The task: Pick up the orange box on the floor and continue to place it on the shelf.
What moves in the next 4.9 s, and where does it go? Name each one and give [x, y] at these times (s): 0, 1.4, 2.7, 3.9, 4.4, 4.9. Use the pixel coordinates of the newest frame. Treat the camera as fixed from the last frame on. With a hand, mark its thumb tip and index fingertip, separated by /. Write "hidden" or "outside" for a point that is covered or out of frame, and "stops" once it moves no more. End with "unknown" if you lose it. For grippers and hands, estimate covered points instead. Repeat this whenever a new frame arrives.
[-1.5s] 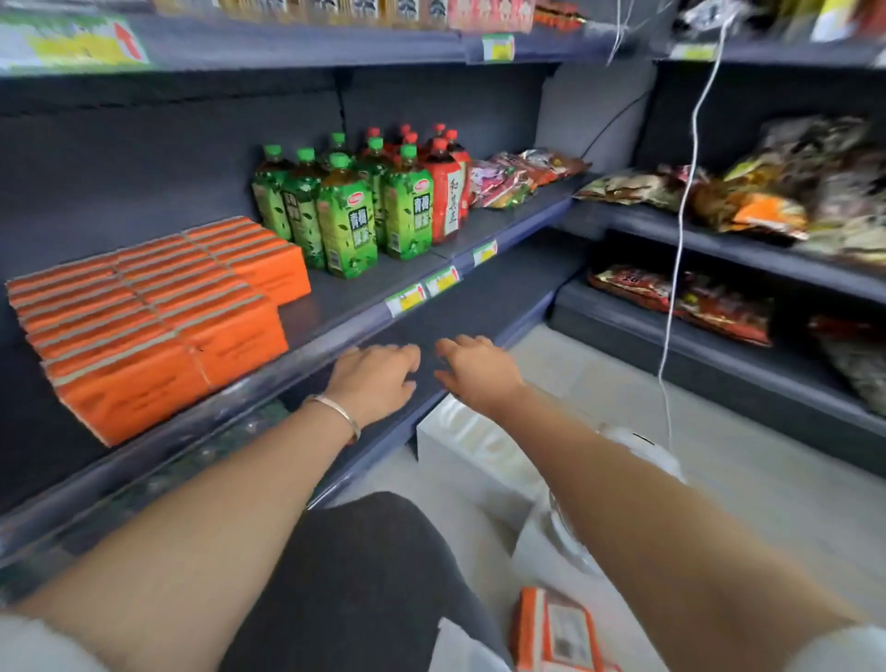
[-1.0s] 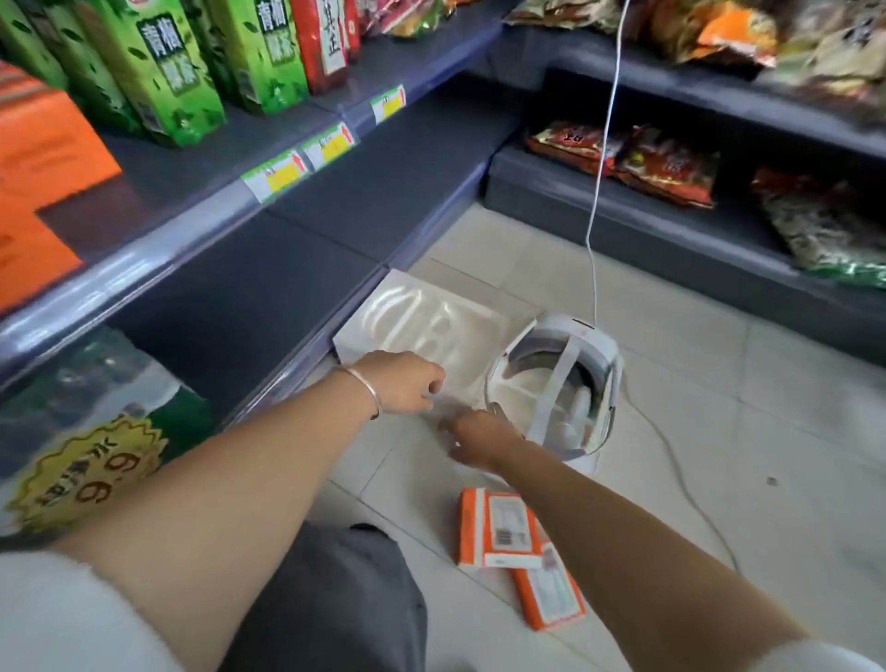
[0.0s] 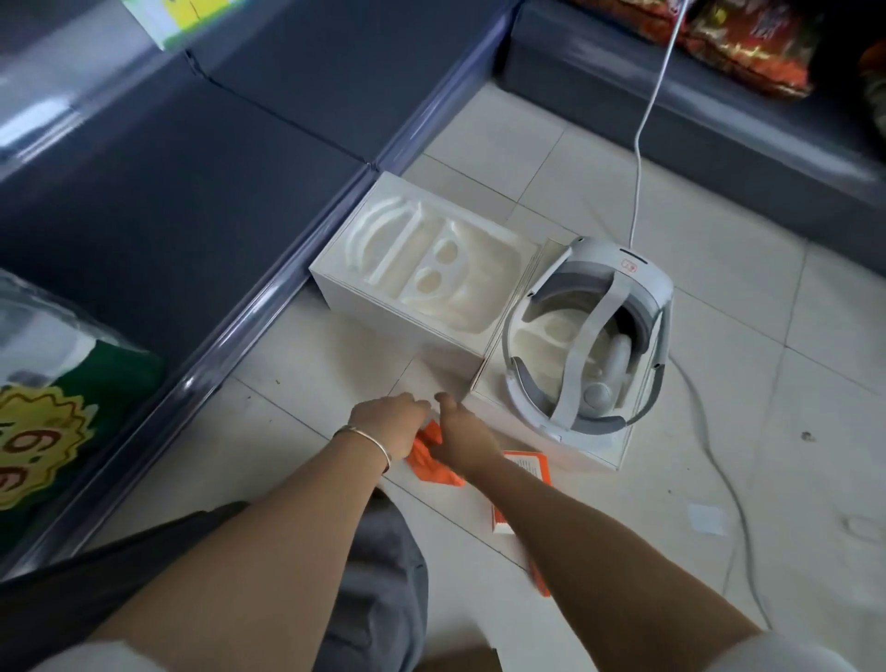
orange box: [433, 454] [448, 449] [98, 246] hidden hidden outside
orange box: [521, 488] [519, 495] [204, 269] outside outside hidden
left hand: [411, 419]/[426, 410] [436, 438]/[447, 404] [117, 222]/[58, 171] unknown
right hand: [427, 438]/[438, 399] [473, 490]/[519, 441] [243, 218]/[250, 220] outside outside outside

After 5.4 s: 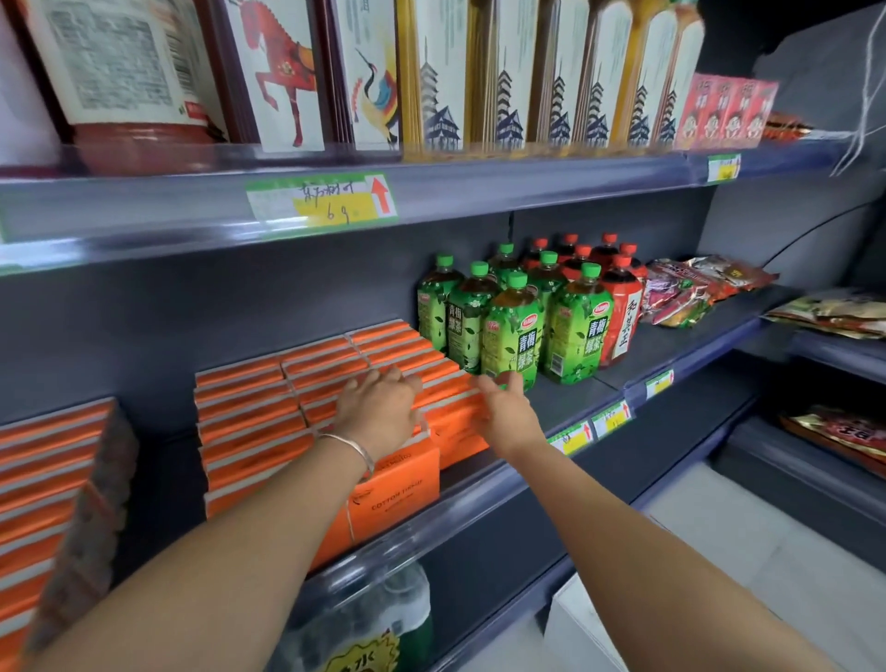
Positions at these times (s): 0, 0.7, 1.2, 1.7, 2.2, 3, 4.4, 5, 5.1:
orange box: outside outside outside outside outside outside [541, 523] [470, 443] [466, 447]
left hand: [415, 401]/[420, 378] [500, 480]/[505, 463] outside outside outside outside [518, 526]/[516, 474] [410, 456]/[406, 407] [407, 458]/[406, 416]
right hand: [486, 417]/[471, 384] [550, 478]/[545, 449] outside outside outside outside [558, 564]/[539, 477] [499, 424]/[474, 402] [492, 428]/[466, 403]

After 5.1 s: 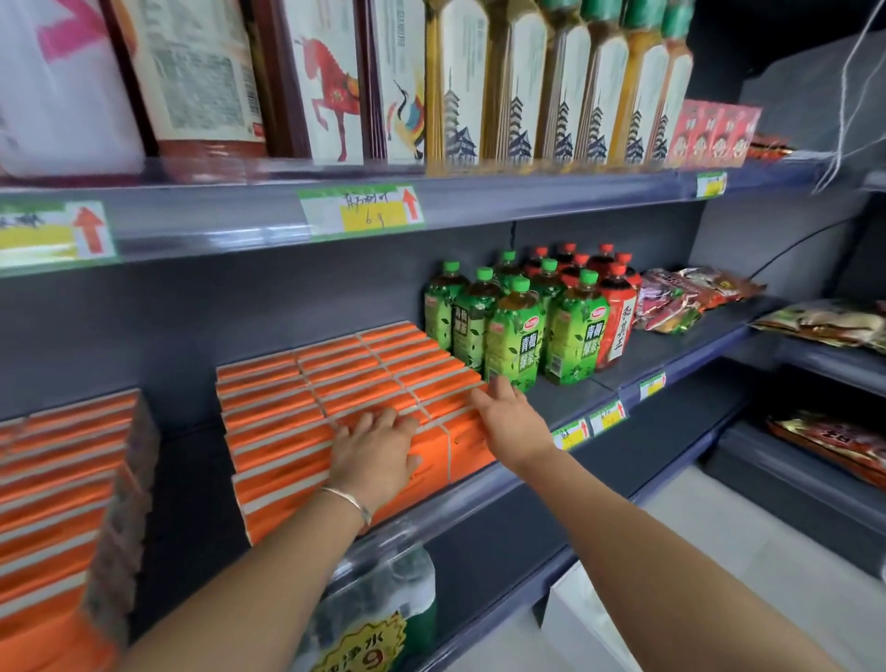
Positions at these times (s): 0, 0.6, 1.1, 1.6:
left hand: [419, 446]/[418, 408] [348, 442]/[335, 406] [288, 450]/[261, 432] [285, 448]/[260, 426]
right hand: [497, 420]/[472, 398] [398, 446]/[396, 411] [337, 453]/[357, 413] [347, 452]/[360, 427]

